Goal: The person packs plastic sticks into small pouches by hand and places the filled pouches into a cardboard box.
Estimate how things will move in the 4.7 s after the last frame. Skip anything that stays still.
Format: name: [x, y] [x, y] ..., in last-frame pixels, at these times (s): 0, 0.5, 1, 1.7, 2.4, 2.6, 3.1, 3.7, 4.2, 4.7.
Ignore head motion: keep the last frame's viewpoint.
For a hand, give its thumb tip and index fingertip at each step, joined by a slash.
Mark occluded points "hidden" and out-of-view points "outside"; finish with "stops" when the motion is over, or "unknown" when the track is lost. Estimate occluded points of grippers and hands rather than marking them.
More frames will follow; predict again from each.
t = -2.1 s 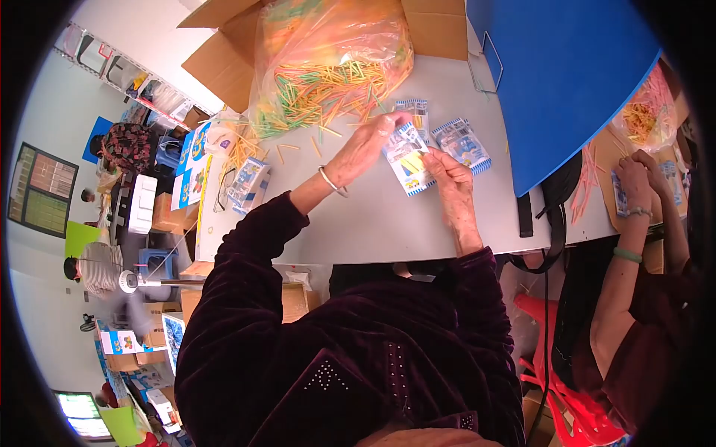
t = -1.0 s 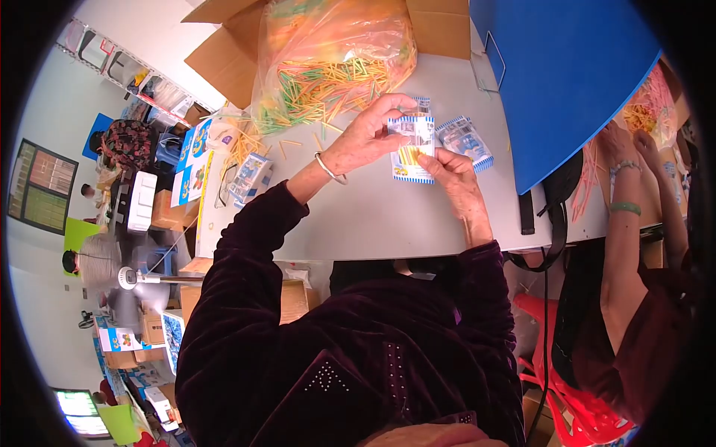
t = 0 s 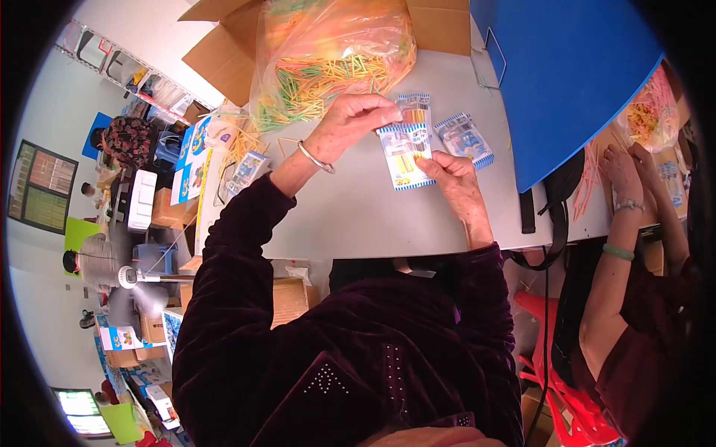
blue and white plastic pouch: [407, 156] [408, 164] [415, 158] [412, 112] [418, 110] stops
blue and white plastic pouch: [465, 140] [465, 140] [465, 140] [465, 140] [455, 132] [439, 142] [412, 171] [406, 161] [399, 163] [400, 155]
left hand: [392, 118]/[399, 118] [395, 142]/[401, 136] [379, 97]/[384, 90] [407, 98]/[413, 90] [449, 124]/[451, 121] [429, 136]/[428, 130] [401, 158]/[399, 156] [395, 145]/[393, 145] [383, 152]/[384, 148] [301, 84]/[301, 78]
right hand: [421, 161]/[412, 164] [420, 166]/[413, 167] [428, 165]/[423, 166] [473, 137]/[488, 128] [462, 141]/[473, 128] [451, 150]/[460, 140] [429, 172]/[432, 170] [417, 156]/[424, 158] stops

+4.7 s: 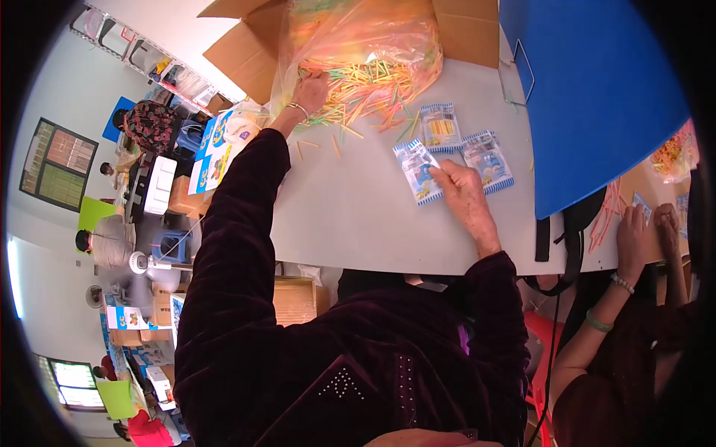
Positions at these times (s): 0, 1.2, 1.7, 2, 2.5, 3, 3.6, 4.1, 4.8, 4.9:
blue and white plastic pouch: [418, 171] [421, 165] [455, 121] [458, 125] [446, 116] [427, 163] [423, 181] [427, 180] [422, 185] [420, 187]
bunch of green and yellow sticks: hidden [338, 75] [410, 128] [414, 136] [402, 127] [379, 110] [406, 117] [412, 127] [405, 135] [401, 132]
left hand: [323, 87]/[324, 80] [342, 77]/[341, 72] [406, 111]/[413, 111] [419, 120]/[424, 120] [407, 113]/[409, 112] [381, 93]/[387, 95] [412, 96]/[420, 105] [422, 112]/[434, 129] [409, 120]/[424, 128] [406, 117]/[420, 124]
right hand: [433, 174]/[438, 179] [435, 165]/[435, 169] [447, 134]/[443, 123] [455, 134]/[445, 124] [447, 127]/[444, 115] [439, 165]/[433, 173] [436, 183]/[425, 186] [438, 183]/[428, 183] [435, 188]/[424, 187] [434, 188]/[424, 187]

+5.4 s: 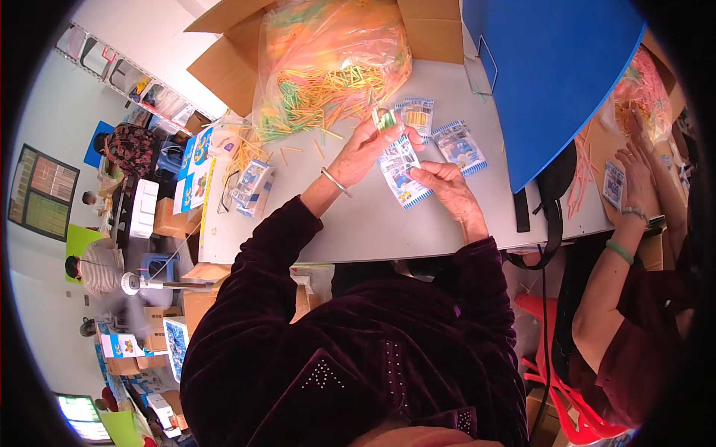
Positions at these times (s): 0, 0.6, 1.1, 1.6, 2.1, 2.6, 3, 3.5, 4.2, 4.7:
blue and white plastic pouch: [404, 172] [400, 157] [405, 151] [412, 152] [414, 156] [404, 165] [404, 169] [413, 155] [412, 158] [408, 165]
bunch of green and yellow sticks: [388, 127] [401, 159] [406, 157] [411, 161] [414, 161] [404, 172] [405, 175] [412, 162] [410, 168] [405, 172]
left hand: [396, 126]/[406, 127] [384, 122]/[397, 117] [398, 140]/[407, 117] [406, 151]/[409, 120] [405, 149]/[413, 123] [391, 147]/[398, 140] [395, 148]/[396, 143] [385, 136]/[390, 124] [411, 156]/[416, 138] [400, 145]/[402, 139]
right hand: [413, 173]/[405, 175] [412, 159]/[405, 160] [418, 156]/[408, 151] [415, 161]/[408, 156] [414, 164]/[408, 159] [408, 173]/[402, 173] [408, 174]/[402, 171] [413, 162]/[406, 159] [415, 166]/[408, 162] [411, 172]/[404, 168]

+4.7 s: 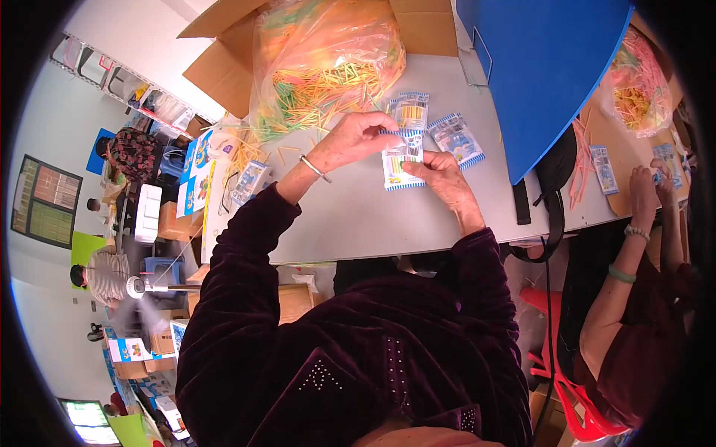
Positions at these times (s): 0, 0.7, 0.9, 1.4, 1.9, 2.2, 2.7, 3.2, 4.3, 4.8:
blue and white plastic pouch: [403, 160] [409, 115] [405, 113] [396, 108] stops
blue and white plastic pouch: [456, 140] [456, 140] [437, 128] [379, 170] [364, 174] [365, 170] [363, 170] [364, 169] [372, 155] [374, 154]
bunch of green and yellow sticks: [401, 167] [399, 137] [399, 130] [398, 112] stops
bunch of mostly yellow sticks: hidden hidden hidden hidden hidden hidden hidden [289, 84] [332, 107] [328, 102]
left hand: [393, 140]/[395, 134] [414, 112]/[415, 96] [420, 123]/[420, 115] [377, 164]/[378, 157] [362, 164]/[362, 157] [324, 107]/[326, 106] [297, 97]/[302, 87] [304, 91]/[302, 83] [331, 95]/[337, 92] [333, 91]/[340, 93]
right hand: [406, 167]/[398, 163] [461, 138]/[470, 136] [453, 134]/[459, 126] [392, 169]/[396, 163] [378, 172]/[380, 176] [380, 172]/[384, 173] [380, 169]/[384, 172] [380, 169]/[384, 169] [387, 159]/[389, 171] [388, 157]/[387, 167]

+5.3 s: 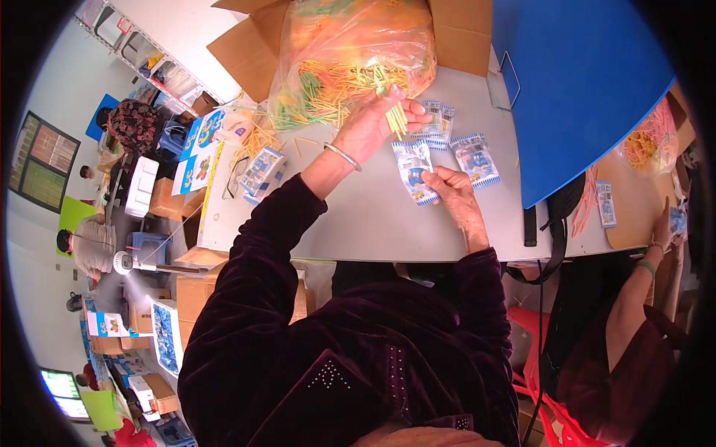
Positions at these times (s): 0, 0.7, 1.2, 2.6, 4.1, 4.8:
blue and white plastic pouch: [416, 172] [416, 180] [413, 178] [423, 167] [440, 118] [440, 118]
blue and white plastic pouch: [475, 160] [475, 160] [475, 160] [475, 160] [444, 156] [398, 192]
bunch of mostly yellow sticks: [394, 114] [401, 127] [406, 139] [423, 175] hidden [441, 122]
left hand: [399, 90]/[412, 99] [410, 119]/[424, 126] [410, 135]/[420, 141] [411, 167]/[429, 137] [443, 149]/[446, 140] [393, 177]/[388, 171]
right hand: [424, 173]/[418, 180] [425, 181]/[416, 181] [424, 181]/[413, 179] [424, 178]/[417, 170] [460, 157]/[466, 147] [407, 185]/[406, 184]

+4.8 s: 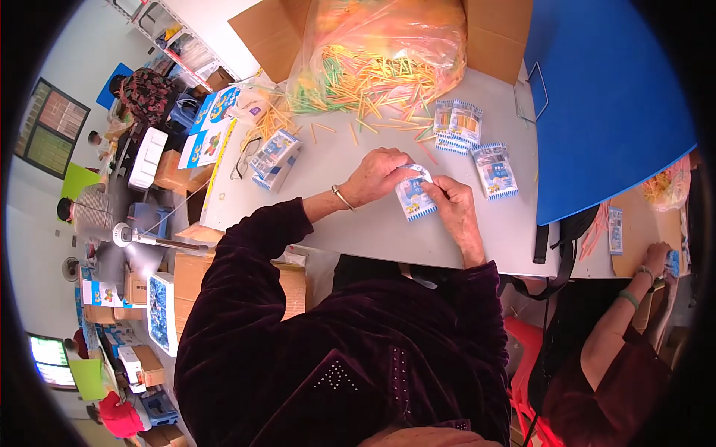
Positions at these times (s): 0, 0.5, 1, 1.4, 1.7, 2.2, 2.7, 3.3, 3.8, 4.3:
blue and white plastic pouch: [416, 192] [417, 180] [416, 180] [416, 178] [421, 175] [426, 176] [423, 179] [426, 174] stops
bunch of yellow and orange sticks: hidden hidden hidden [340, 62] [351, 76] [401, 104] [414, 120] [418, 129] [420, 137] [423, 142]
left hand: [413, 176]/[409, 170] [348, 84]/[352, 78] [348, 81]/[353, 74] [350, 74]/[355, 64] [354, 61]/[361, 66] [402, 80]/[414, 89] [424, 111]/[435, 123] [427, 130]/[440, 138] [419, 130]/[428, 129] [423, 131]/[432, 128]
right hand: [426, 187]/[426, 186] [430, 181]/[434, 187] [430, 180]/[433, 185] [430, 180]/[435, 186] [433, 178]/[433, 183] [437, 179]/[431, 181] [436, 181]/[428, 182] [439, 178]/[429, 178] [441, 172]/[431, 171] [439, 172]/[431, 168]

